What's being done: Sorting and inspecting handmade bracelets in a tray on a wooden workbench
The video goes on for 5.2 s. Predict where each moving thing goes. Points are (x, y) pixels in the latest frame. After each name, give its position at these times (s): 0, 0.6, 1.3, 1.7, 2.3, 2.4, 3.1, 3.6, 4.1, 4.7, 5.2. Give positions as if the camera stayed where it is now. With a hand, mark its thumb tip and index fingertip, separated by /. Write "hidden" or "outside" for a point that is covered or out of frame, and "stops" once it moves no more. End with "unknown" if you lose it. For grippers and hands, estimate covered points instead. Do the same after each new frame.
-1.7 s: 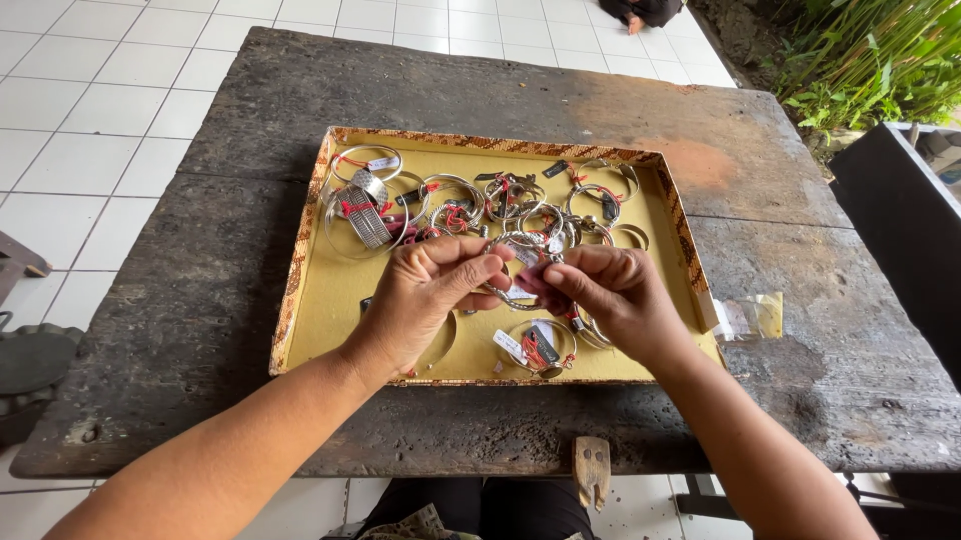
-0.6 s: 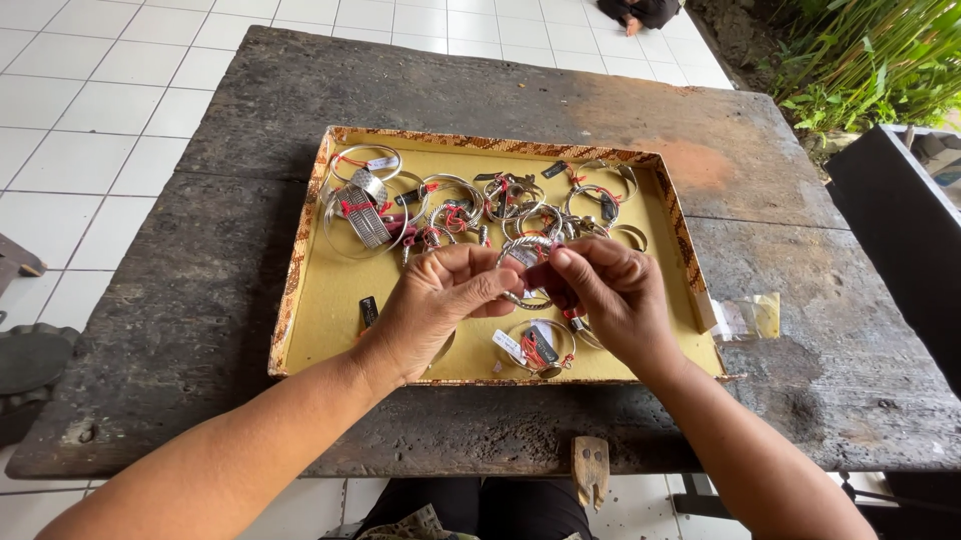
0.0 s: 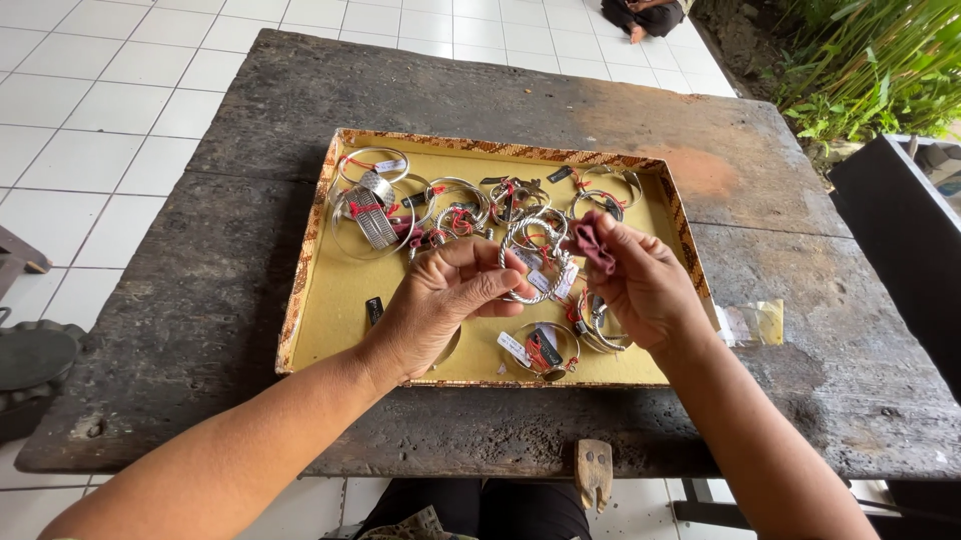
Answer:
twisted silver bracelet: (533, 268) (529, 272) (521, 259) (531, 271) (529, 269) (530, 263) (514, 253) (537, 282) (517, 251) (526, 274) (529, 267)
maroon polishing cloth: (589, 247) (542, 277) (541, 261) (551, 262) (548, 266) (555, 261) (573, 253) (545, 285) (547, 256) (538, 275) (537, 272)
left hand: (520, 273)/(525, 266) (532, 295)/(532, 285) (531, 292)/(529, 284) (539, 307)/(538, 297) (539, 305)/(539, 294) (535, 298)/(534, 285) (500, 258)/(505, 254) (517, 280)/(526, 277) (497, 257)/(504, 250) (532, 301)/(531, 297) (515, 276)/(518, 273)
right hand: (601, 217)/(581, 227) (548, 268)/(541, 292) (527, 284)/(533, 239) (547, 268)/(544, 282) (529, 276)/(527, 280) (542, 266)/(539, 283) (560, 249)/(573, 241) (530, 287)/(536, 264) (578, 258)/(583, 252) (538, 274)/(537, 268) (555, 271)/(559, 268)

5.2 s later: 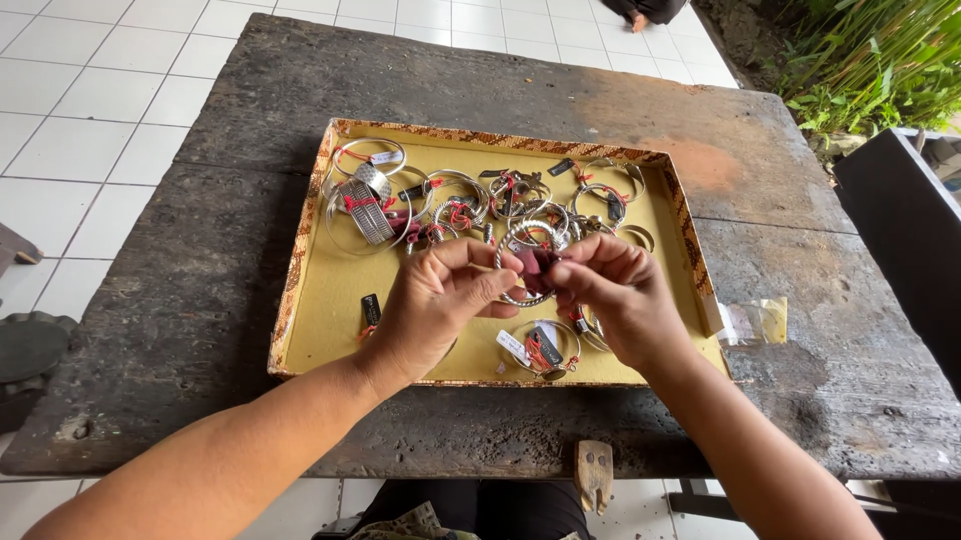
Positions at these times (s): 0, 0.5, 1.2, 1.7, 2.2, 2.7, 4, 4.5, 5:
twisted silver bracelet: (530, 266) (530, 265) (536, 269) (536, 263) (537, 264) (509, 236) (532, 290) (539, 293) (545, 296)
maroon polishing cloth: (539, 270) (544, 275) (546, 269) (547, 268) (551, 269) (545, 271) (546, 285) (547, 290) (577, 270)
left hand: (517, 275)/(519, 272) (515, 274)/(520, 269) (529, 297)/(528, 293) (517, 276)/(525, 267) (523, 278)/(528, 266) (496, 251)/(499, 241) (533, 293)/(534, 280) (536, 303)/(533, 291) (538, 296)/(539, 283)
right hand: (557, 269)/(561, 266) (563, 270)/(564, 266) (564, 269)/(565, 268) (568, 260)/(570, 266) (580, 257)/(577, 266) (546, 266)/(541, 252) (556, 287)/(562, 289) (559, 304)/(561, 296) (590, 267)/(593, 266)

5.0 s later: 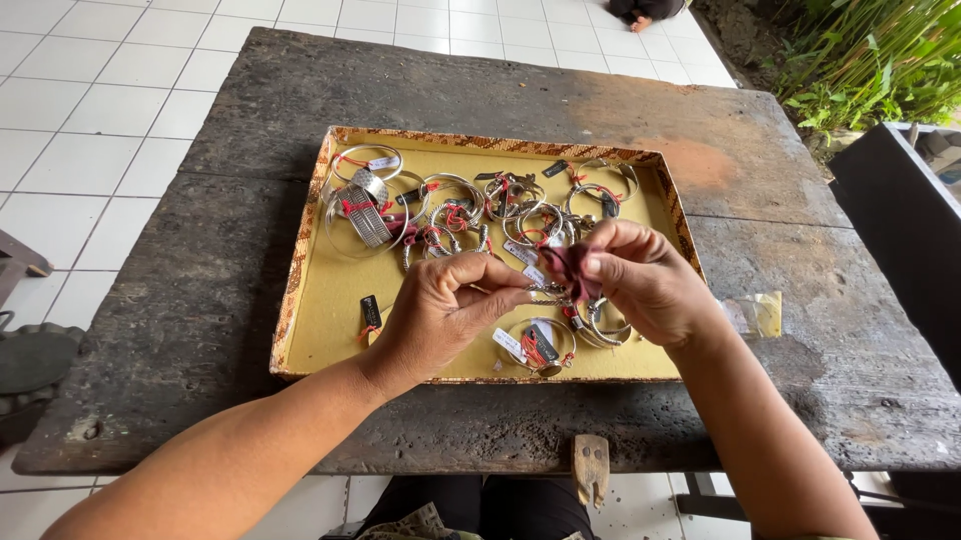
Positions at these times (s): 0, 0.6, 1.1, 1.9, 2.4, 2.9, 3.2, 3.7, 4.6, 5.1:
twisted silver bracelet: (538, 294) (532, 291) (528, 289) (523, 274) (516, 286) (528, 280) (527, 291) (510, 290) (508, 299) (503, 285)
maroon polishing cloth: (569, 268) (551, 312) (552, 274) (554, 251) (540, 271) (550, 273) (559, 291) (554, 277) (522, 274) (519, 260)
left hand: (530, 295)/(532, 282) (542, 312)/(540, 310) (527, 289)/(528, 283) (520, 244)/(525, 252) (514, 273)/(524, 276) (524, 286)/(525, 280) (514, 301)/(520, 294) (497, 278)/(508, 289) (504, 283)/(508, 293) (503, 268)/(505, 276)
right hand: (582, 265)/(585, 265) (561, 318)/(562, 310) (559, 273)/(563, 269) (558, 250)/(564, 246) (541, 289)/(550, 279) (557, 291)/(562, 279) (562, 307)/(565, 298) (550, 285)/(557, 298) (532, 283)/(528, 260) (540, 282)/(531, 261)

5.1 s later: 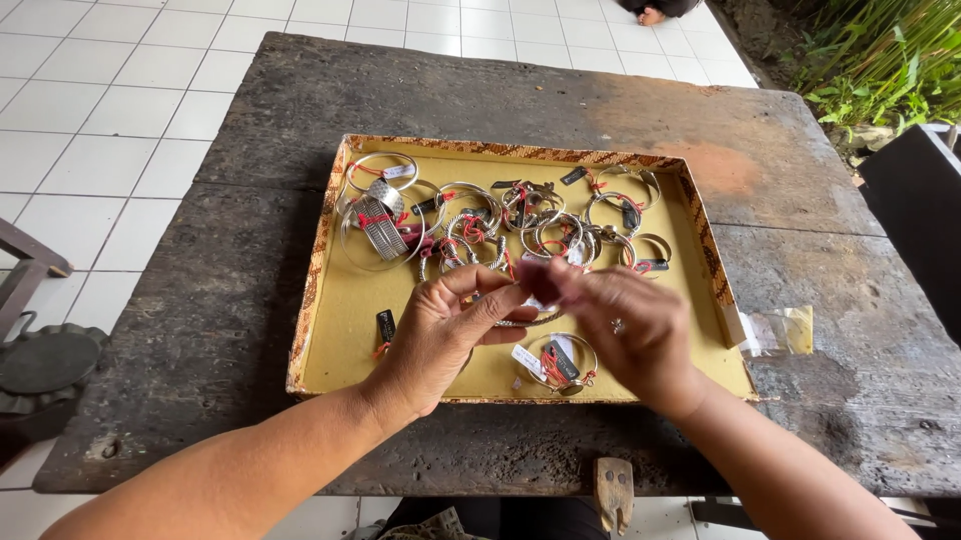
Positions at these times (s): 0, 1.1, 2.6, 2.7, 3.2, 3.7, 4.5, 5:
twisted silver bracelet: (526, 305) (523, 320) (551, 316) (553, 312) (547, 318) (528, 314) (546, 297) (552, 304)
maroon polishing cloth: (542, 278) (526, 299) (574, 265) (581, 265) (555, 287) (544, 289) (570, 269) (598, 242)
left hand: (526, 287)/(527, 294) (541, 299)/(537, 304) (541, 320)/(542, 319) (541, 315)/(542, 312) (544, 319)/(542, 317) (531, 292)/(534, 292) (528, 292)/(535, 276) (539, 300)/(542, 284)
right hand: (563, 301)/(554, 280) (542, 308)/(524, 276) (584, 282)/(574, 288) (588, 278)/(579, 279) (569, 300)/(565, 300) (563, 298)/(556, 278) (575, 283)/(569, 273) (598, 251)/(590, 265)

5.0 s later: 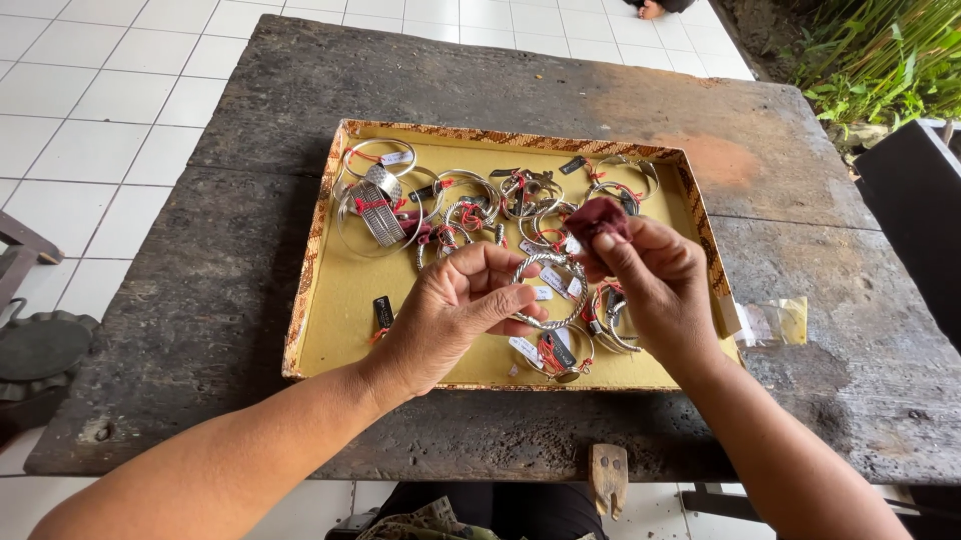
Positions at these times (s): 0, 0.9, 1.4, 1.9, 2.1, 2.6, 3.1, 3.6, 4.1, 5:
twisted silver bracelet: (550, 291) (539, 315) (538, 308) (547, 307) (542, 306) (552, 303) (551, 308) (548, 283) (552, 301) (542, 295)
maroon polishing cloth: (596, 229) (555, 274) (565, 294) (573, 302) (565, 303) (568, 301) (562, 310) (571, 293) (577, 301) (578, 278)
left hand: (536, 287)/(539, 271) (530, 284)/(536, 289) (526, 280)/(532, 287) (542, 290)/(546, 299) (531, 282)/(534, 293) (542, 293)/(546, 302) (552, 307)/(550, 314) (526, 279)/(529, 285) (542, 297)/(545, 310) (517, 264)/(527, 282)
right hand: (596, 239)/(588, 253) (545, 292)/(546, 301) (573, 294)/(571, 287) (582, 307)/(585, 300) (570, 305)/(576, 296) (579, 302)/(581, 297) (561, 308)/(566, 300) (580, 285)/(579, 284) (568, 288)/(573, 289) (581, 261)/(585, 260)

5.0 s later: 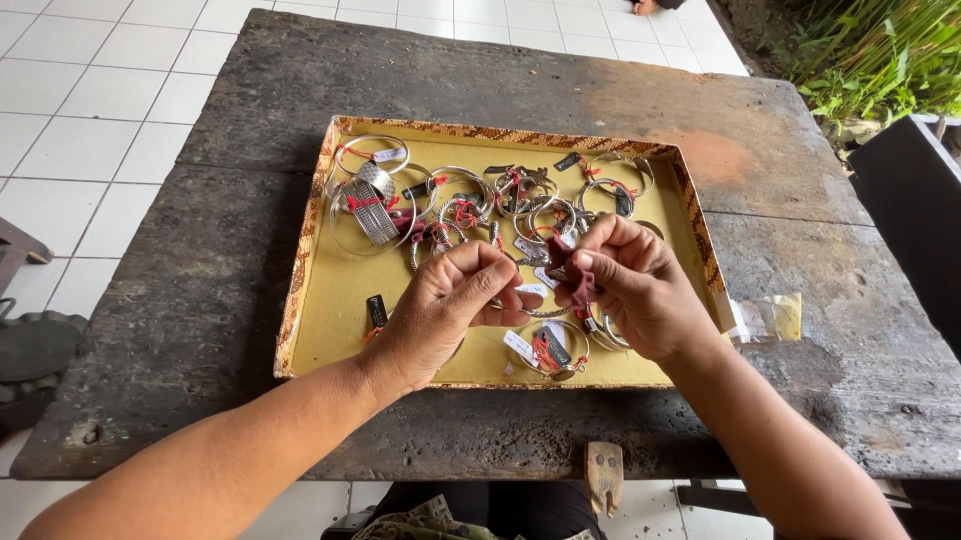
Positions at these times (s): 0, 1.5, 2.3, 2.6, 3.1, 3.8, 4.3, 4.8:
twisted silver bracelet: (536, 294) (525, 271) (531, 267) (534, 271) (538, 287) (533, 289) (539, 288) (544, 291)
maroon polishing cloth: (572, 276) (566, 276) (560, 244) (559, 270) (556, 298) (550, 288) (563, 290) (561, 282)
left hand: (511, 263)/(520, 280) (503, 254)/(511, 267) (518, 270)/(526, 267) (516, 269)/(525, 269) (521, 279)/(529, 272) (536, 291)/(542, 287) (527, 288)/(536, 284) (525, 287)/(531, 281)
right hand: (575, 259)/(579, 258) (563, 256)/(551, 269) (561, 271)/(552, 237) (554, 285)/(547, 268) (557, 316)/(556, 307) (547, 312)/(545, 292) (567, 295)/(568, 289) (566, 294)/(568, 288)

